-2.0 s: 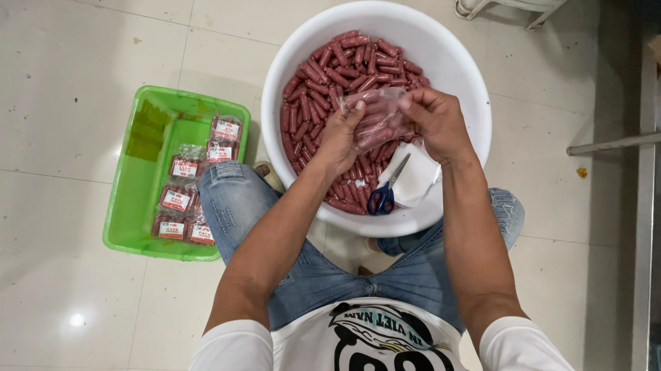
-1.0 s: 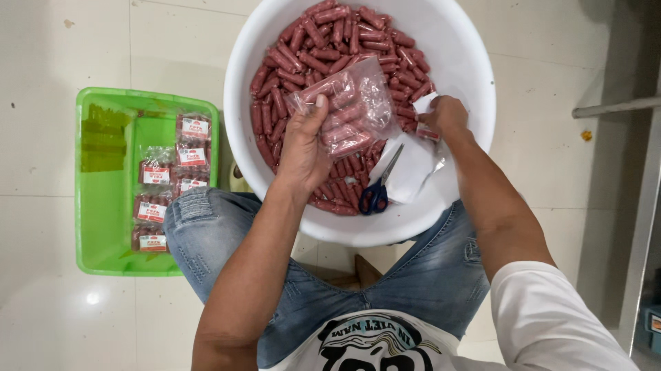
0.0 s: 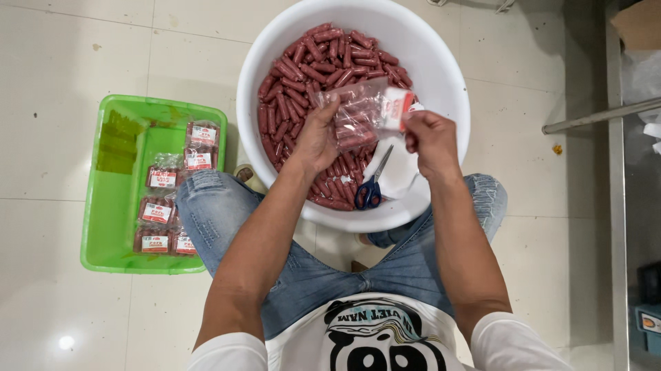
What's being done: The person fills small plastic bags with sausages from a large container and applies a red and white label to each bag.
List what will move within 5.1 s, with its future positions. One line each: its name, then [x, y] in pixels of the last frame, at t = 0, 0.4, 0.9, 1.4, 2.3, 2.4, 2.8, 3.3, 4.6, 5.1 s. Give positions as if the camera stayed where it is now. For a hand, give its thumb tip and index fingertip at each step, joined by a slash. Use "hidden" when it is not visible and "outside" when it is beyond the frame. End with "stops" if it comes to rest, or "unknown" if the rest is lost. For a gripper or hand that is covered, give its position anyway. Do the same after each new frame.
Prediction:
clear plastic sausage bag: [357, 113] [362, 120] [355, 109] [365, 132] [151, 162] [159, 168] [176, 173] [160, 176] stops
red and white label: [396, 109] [363, 124] [347, 114] [362, 154] hidden hidden hidden [160, 180] stops
clear plastic sausage bag: hidden hidden hidden hidden hidden hidden hidden hidden [382, 160] [377, 182]
left hand: [338, 92]/[347, 97] [365, 106]/[361, 104] [347, 99]/[342, 94] [354, 123]/[353, 118] [142, 157]/[147, 157] [147, 166]/[150, 161] [172, 173]/[173, 171] [179, 171]/[160, 158] [364, 149]/[364, 146] [373, 169]/[377, 153]
right hand: [407, 118]/[405, 121] [385, 123]/[383, 126] [383, 129]/[399, 136] [388, 115]/[393, 118] [384, 150]/[385, 148] [390, 162]/[391, 160] [400, 163]/[403, 163] [406, 158]/[420, 141] [423, 146]/[397, 143] [373, 163]/[373, 153]

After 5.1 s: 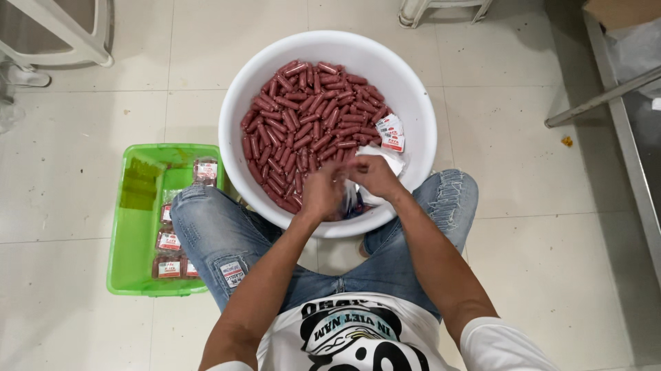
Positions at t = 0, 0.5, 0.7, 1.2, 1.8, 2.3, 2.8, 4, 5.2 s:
clear plastic sausage bag: [349, 191] [342, 188] [338, 204] [343, 192] [340, 195] [341, 170] [359, 162] [343, 166] [271, 110]
left hand: [342, 179]/[345, 165] [323, 164]/[325, 164] [328, 166]/[335, 175] [342, 165]/[337, 171] [327, 173]/[327, 167] [322, 163]/[318, 165] [371, 209]/[365, 175] [331, 149]/[333, 139] [243, 106]/[257, 100]
right hand: [343, 174]/[343, 165] [339, 163]/[340, 168] [336, 158]/[338, 159] [352, 161]/[349, 169] [347, 184]/[344, 182] [352, 166]/[361, 174] [362, 150]/[370, 147] [345, 155]/[345, 152] [314, 186]/[321, 173]

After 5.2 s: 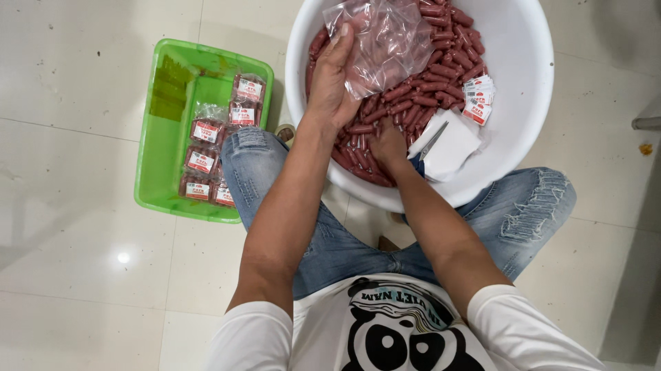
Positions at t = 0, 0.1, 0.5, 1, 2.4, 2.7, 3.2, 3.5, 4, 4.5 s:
clear plastic sausage bag: [379, 43] [381, 46] [385, 71] [404, 83] [392, 52] [395, 70] [411, 90] [403, 80] [404, 81] [406, 65]
handful of red sausages: [380, 134] [381, 133] [416, 115] [459, 91] [387, 71] [385, 89] [403, 107] [393, 92] [395, 103] [400, 92]
handful of red sausages: hidden hidden hidden hidden hidden [390, 130] [463, 76] [450, 90] [399, 79] [398, 69]
left hand: [349, 29]/[363, 22] [353, 28]/[370, 20] [364, 45]/[376, 44] [386, 61]/[393, 67] [368, 33]/[381, 33] [375, 45]/[388, 48] [398, 56]/[409, 63] [383, 53]/[389, 60] [391, 48]/[406, 59] [388, 69]/[392, 48]
right hand: [370, 135]/[380, 122] [378, 137]/[383, 124] [417, 104]/[420, 102] [476, 73]/[475, 77] [358, 123]/[353, 121] [379, 126]/[380, 125] [445, 86]/[453, 62] [450, 98]/[450, 74] [440, 63]/[450, 65] [430, 70]/[427, 74]

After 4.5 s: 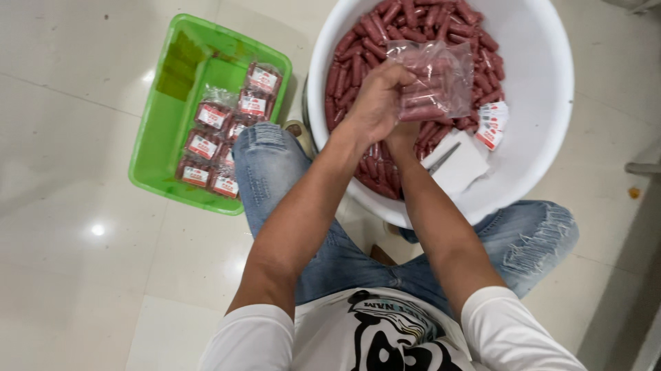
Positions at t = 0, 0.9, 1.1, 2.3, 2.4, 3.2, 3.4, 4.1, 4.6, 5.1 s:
clear plastic sausage bag: [432, 80] [438, 91] [433, 95] [419, 59] [421, 64] [428, 71] [435, 75] [435, 103] [445, 92] [439, 124]
red and white label: hidden hidden hidden hidden [488, 112] [490, 111] [513, 101] [431, 107] [432, 98] [431, 139]
handful of red sausages: [421, 106] [430, 111] [429, 116] [419, 87] [419, 91] [429, 92] [430, 101] [426, 129] [439, 125] hidden
handful of red sausages: [423, 82] [435, 90] [438, 94] [415, 59] [416, 65] [428, 69] [431, 76] hidden hidden hidden
handful of red sausages: hidden [479, 81] [444, 71] [407, 33] [407, 37] [422, 45] [425, 50] hidden hidden hidden
left hand: [414, 81]/[421, 61] [421, 58]/[435, 66] [438, 80]/[437, 70] [406, 52]/[409, 36] [404, 48]/[410, 38] [414, 51]/[418, 42] [420, 54]/[426, 47] [446, 96]/[442, 89] [444, 82]/[438, 71] [436, 117]/[435, 99]
right hand: [451, 88]/[446, 91] [471, 80]/[486, 73] [477, 75]/[457, 92] [531, 104]/[512, 94] [498, 123]/[499, 115] [499, 121]/[501, 116] [521, 102]/[527, 105] [451, 105]/[449, 109] [471, 102]/[470, 118] [467, 112]/[466, 117]

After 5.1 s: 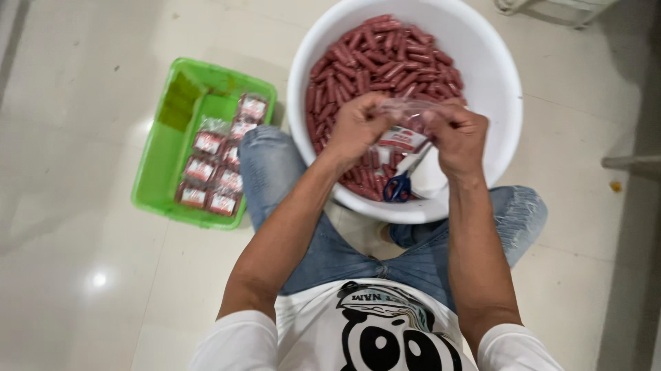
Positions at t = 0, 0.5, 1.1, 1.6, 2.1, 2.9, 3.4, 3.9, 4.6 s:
clear plastic sausage bag: [406, 126] [335, 116] [221, 118] [224, 128] [223, 124] [221, 115] stops
red and white label: [401, 138] [332, 129] hidden hidden hidden [222, 117] stops
clear plastic sausage bag: hidden hidden hidden hidden hidden [435, 154] [416, 153] [421, 160] [399, 165]
left hand: [401, 118]/[397, 103] [320, 114]/[323, 101] [226, 112]/[221, 115] [231, 121]/[226, 112] [231, 78]/[222, 64] [424, 149]/[424, 147] [404, 138]/[404, 138] [412, 142]/[412, 136] [401, 124]/[410, 133]
right hand: [424, 109]/[425, 114] [375, 118]/[366, 107] [437, 173]/[439, 174] [439, 172]/[441, 174] [438, 163]/[458, 149] [446, 151]/[463, 138] [436, 169]/[444, 161] [456, 125]/[441, 144] [403, 132]/[404, 132]

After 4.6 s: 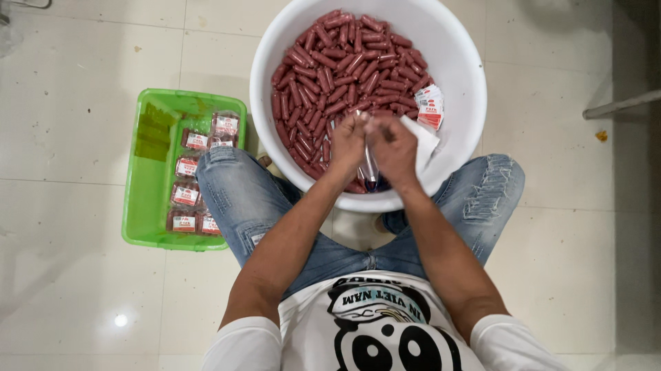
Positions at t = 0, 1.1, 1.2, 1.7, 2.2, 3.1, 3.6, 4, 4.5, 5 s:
clear plastic sausage bag: [369, 155] [376, 131] [374, 135] [398, 132] [393, 137] [322, 52] [336, 77] [365, 90] [350, 68] [341, 59]
handful of red sausages: hidden hidden hidden hidden hidden [338, 143] [390, 120] [370, 92] [343, 77] [334, 74]
left hand: [363, 114]/[373, 121] [378, 133]/[361, 121] [369, 126]/[353, 121] [395, 133]/[374, 115] [381, 117]/[387, 113] [290, 38]/[293, 32] [319, 65]/[329, 61] [352, 75]/[361, 77] [324, 52]/[340, 54] [313, 47]/[328, 50]
right hand: [366, 122]/[366, 121] [383, 130]/[398, 145] [389, 136]/[396, 151] [408, 116]/[413, 121] [382, 125]/[393, 113] [322, 149]/[342, 143] [379, 121]/[382, 122] [386, 83]/[387, 67] [366, 111]/[362, 112] [324, 148]/[330, 144]

